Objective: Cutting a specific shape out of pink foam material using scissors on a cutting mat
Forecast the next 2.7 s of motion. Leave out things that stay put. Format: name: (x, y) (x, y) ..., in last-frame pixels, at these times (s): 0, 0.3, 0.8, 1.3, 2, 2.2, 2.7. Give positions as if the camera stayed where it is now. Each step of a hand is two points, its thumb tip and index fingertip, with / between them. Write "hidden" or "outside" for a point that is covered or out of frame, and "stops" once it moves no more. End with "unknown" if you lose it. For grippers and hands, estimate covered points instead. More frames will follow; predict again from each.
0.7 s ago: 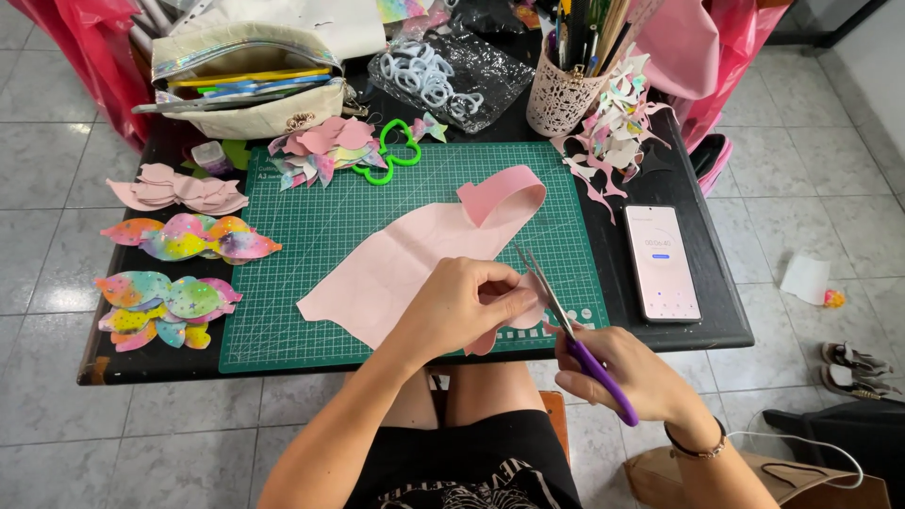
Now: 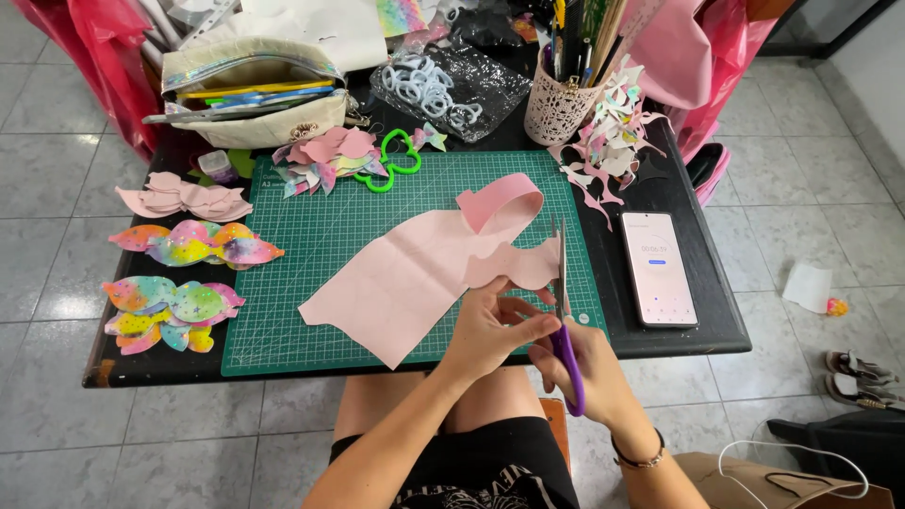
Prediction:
purple-handled scissors: (563, 325) (553, 331) (562, 345) (558, 343) (557, 343) (553, 346) (546, 350)
left hand: (558, 323)/(543, 301) (531, 270)/(535, 280) (522, 267)/(510, 292) (534, 284)/(514, 310) (531, 288)/(526, 304) (535, 296)/(525, 317) (535, 302)/(519, 326)
right hand: (530, 351)/(549, 364) (517, 359)/(542, 371) (541, 382)/(567, 384) (535, 380)/(560, 377) (534, 379)/(569, 380) (526, 384)/(552, 381) (511, 381)/(516, 378)

